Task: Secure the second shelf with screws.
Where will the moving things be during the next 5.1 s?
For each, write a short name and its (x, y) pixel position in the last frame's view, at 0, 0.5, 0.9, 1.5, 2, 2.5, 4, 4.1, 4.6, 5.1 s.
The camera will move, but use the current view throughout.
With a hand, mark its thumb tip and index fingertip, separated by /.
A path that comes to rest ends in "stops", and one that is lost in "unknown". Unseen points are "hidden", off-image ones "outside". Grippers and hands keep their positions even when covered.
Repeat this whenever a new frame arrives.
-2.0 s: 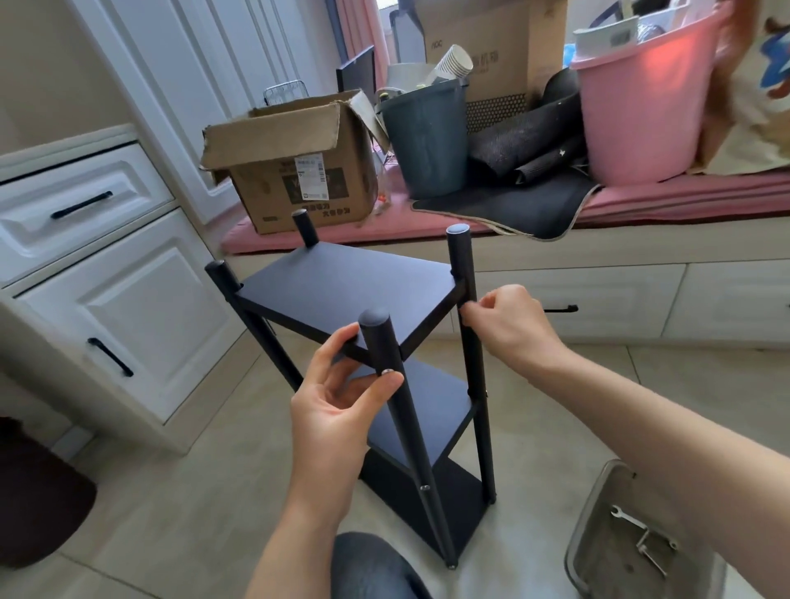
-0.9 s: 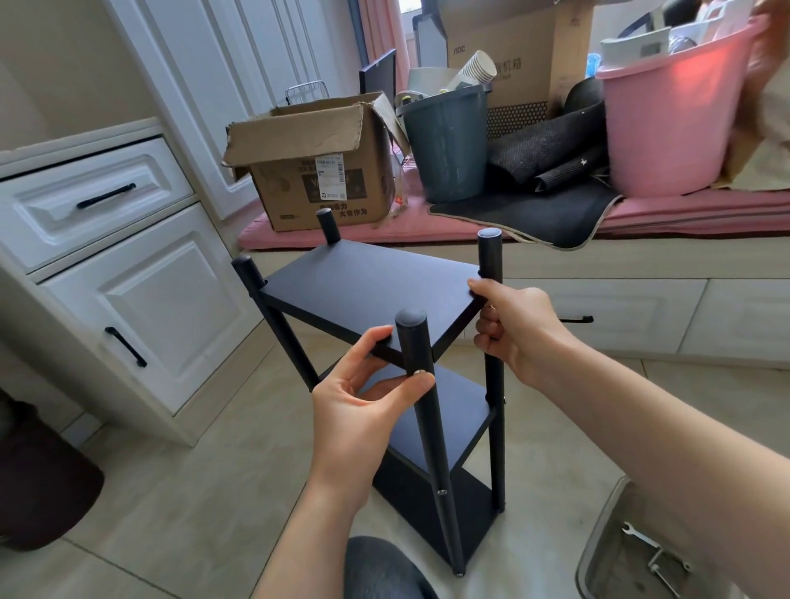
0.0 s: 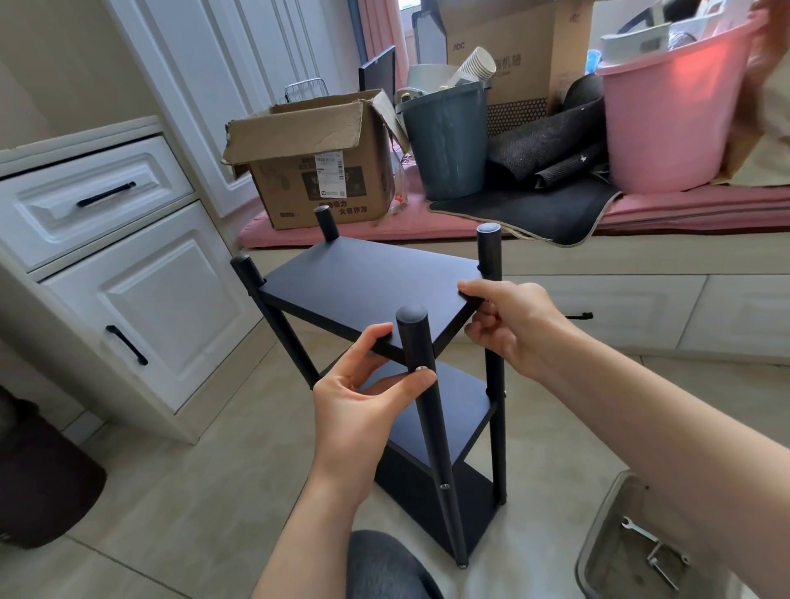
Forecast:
black three-tier shelf rack: (420, 389) (424, 388) (425, 389) (426, 391) (422, 387) (416, 379) (424, 382) (423, 381) (431, 380) (448, 380)
left hand: (434, 380)/(402, 330) (437, 368)/(408, 322) (431, 367)/(397, 311) (430, 372)/(400, 324) (430, 363)/(397, 324) (417, 355)/(395, 322) (375, 353)/(373, 330) (376, 354)/(374, 332) (403, 347)/(407, 331) (421, 337)/(425, 331)
right hand: (458, 288)/(470, 293) (451, 353)/(456, 350) (426, 338)/(420, 339) (465, 353)/(443, 341) (425, 345)/(409, 338) (420, 335)/(395, 322) (396, 330)/(385, 325) (394, 328)/(385, 323) (418, 319)/(409, 314) (465, 317)/(455, 311)

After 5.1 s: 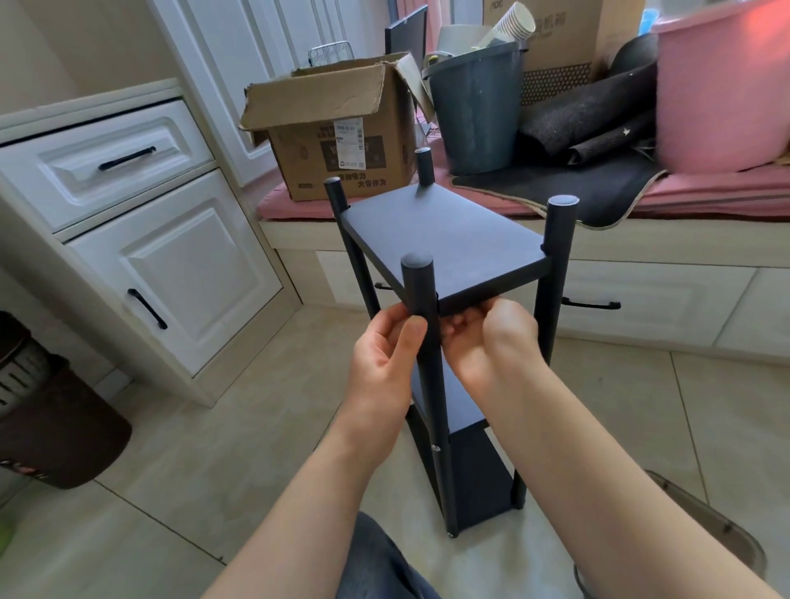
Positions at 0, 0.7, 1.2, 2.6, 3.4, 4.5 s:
black three-tier shelf rack: (449, 363) (439, 358) (436, 357) (418, 357) (415, 340) (416, 331)
small silver nut: hidden hidden hidden (413, 319) (425, 262) hidden
left hand: (422, 316)/(428, 310) (403, 302)/(429, 314) (405, 312)/(428, 307) (375, 310)/(393, 307) (382, 259)/(410, 255) (377, 249)/(404, 250)
right hand: (473, 297)/(461, 290) (474, 315)/(447, 313) (415, 279)/(432, 322) (417, 314)/(406, 309) (423, 271)/(408, 256) (397, 236)/(378, 248)

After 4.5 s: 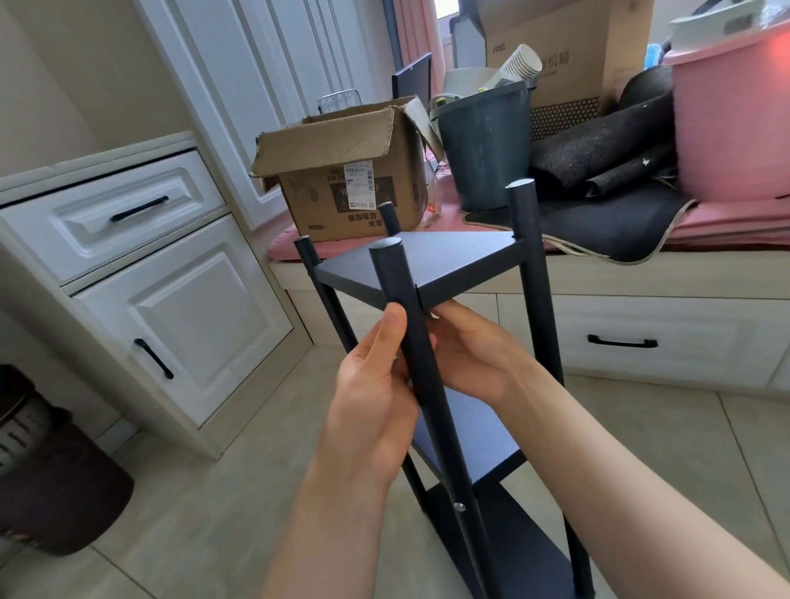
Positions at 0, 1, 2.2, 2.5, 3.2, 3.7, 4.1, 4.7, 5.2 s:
black three-tier shelf rack: (444, 405) (463, 408) (467, 405) (469, 405) (468, 406) (468, 406) (468, 407) (471, 406) (476, 410)
left hand: (396, 312)/(425, 308) (409, 313)/(435, 312) (412, 312)/(440, 312) (418, 315)/(444, 316) (416, 314)/(443, 312) (415, 313)/(444, 312) (418, 314)/(444, 313) (432, 314)/(450, 318) (517, 333)/(502, 321)
right hand: (417, 293)/(396, 307) (420, 300)/(403, 305) (430, 298)/(406, 294) (427, 298)/(409, 298) (429, 298)/(410, 297) (431, 299)/(410, 303) (432, 297)/(411, 297) (435, 295)/(412, 298) (492, 316)/(471, 324)

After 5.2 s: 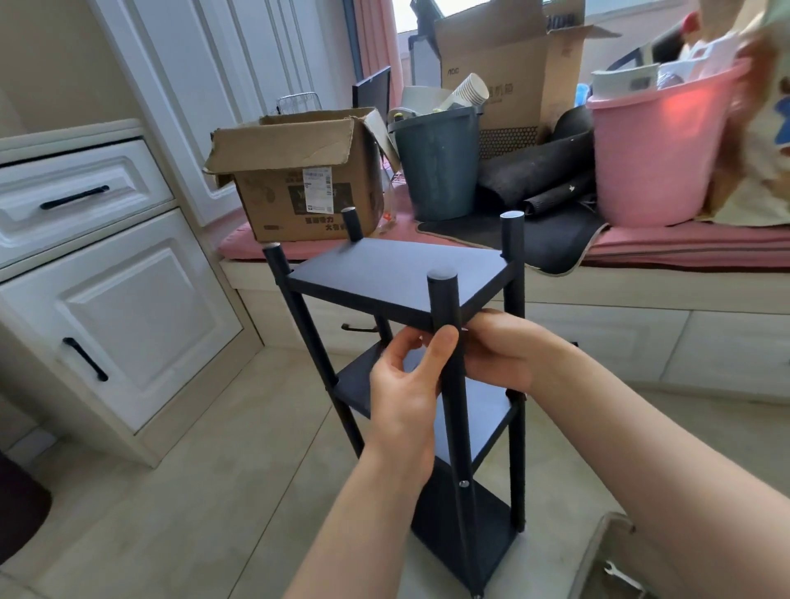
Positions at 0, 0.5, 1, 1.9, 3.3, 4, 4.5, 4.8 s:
black three-tier shelf rack: (422, 398) (442, 408) (436, 406) (452, 407) (422, 409) (448, 400) (464, 398) (480, 391)
left hand: (457, 330)/(446, 321) (521, 362)/(494, 342) (508, 362)/(481, 348) (391, 354)/(412, 342) (299, 311)/(322, 308) (426, 381)/(370, 327) (468, 357)/(428, 324) (480, 352)/(439, 325)
right hand: (438, 317)/(420, 324) (528, 360)/(498, 346) (584, 229)/(566, 278) (527, 279)/(547, 289) (400, 330)/(427, 323) (531, 375)/(509, 400) (651, 542)/(637, 561) outside

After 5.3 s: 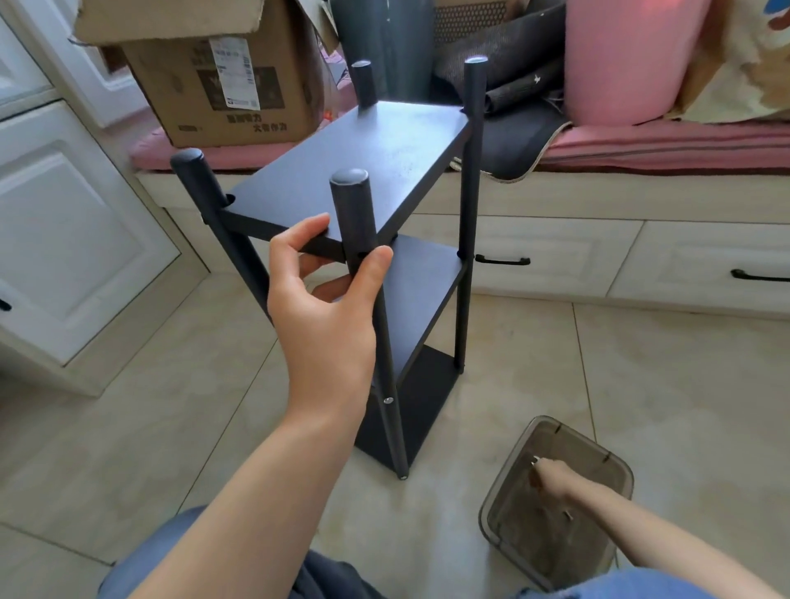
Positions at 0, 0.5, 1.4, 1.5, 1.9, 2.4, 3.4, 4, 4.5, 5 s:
black three-tier shelf rack: (377, 290) (392, 292) (393, 292) (386, 293) (356, 305) (326, 313) (364, 322) stops
long silver screw: (568, 514) (554, 494) (519, 462) (506, 438) (380, 327) (297, 269) (377, 273) (364, 267) (366, 269) (373, 275)
left hand: (382, 243)/(332, 215) (405, 247)/(350, 221) (410, 250)/(354, 222) (406, 248)/(350, 222) (389, 253)/(344, 226) (346, 252)/(308, 246) (401, 247)/(412, 248) (409, 250)/(410, 242) stops
right hand: (541, 485)/(539, 488) (560, 509)/(559, 507) (523, 472)/(527, 470) (511, 443)/(512, 450) (419, 319)/(420, 332) (385, 270)/(398, 280) (455, 282)/(445, 266) (449, 273)/(454, 268) (451, 274)/(453, 267) (452, 293)/(464, 284)

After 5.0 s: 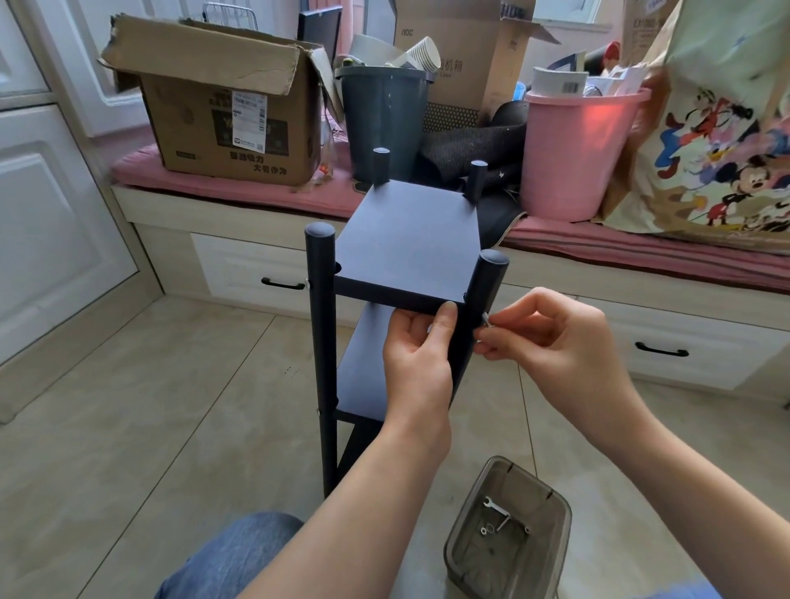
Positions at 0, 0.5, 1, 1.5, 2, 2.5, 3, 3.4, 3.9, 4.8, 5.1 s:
right hand: (481, 337)/(495, 331) (498, 320)/(491, 321) (493, 314)/(491, 321) (494, 319)/(487, 322) (487, 323)/(490, 321) (493, 317)/(479, 329) (485, 320)/(469, 337) (494, 317)/(486, 344) (489, 317)/(478, 348) (493, 298)/(480, 352) (489, 305)/(494, 353)

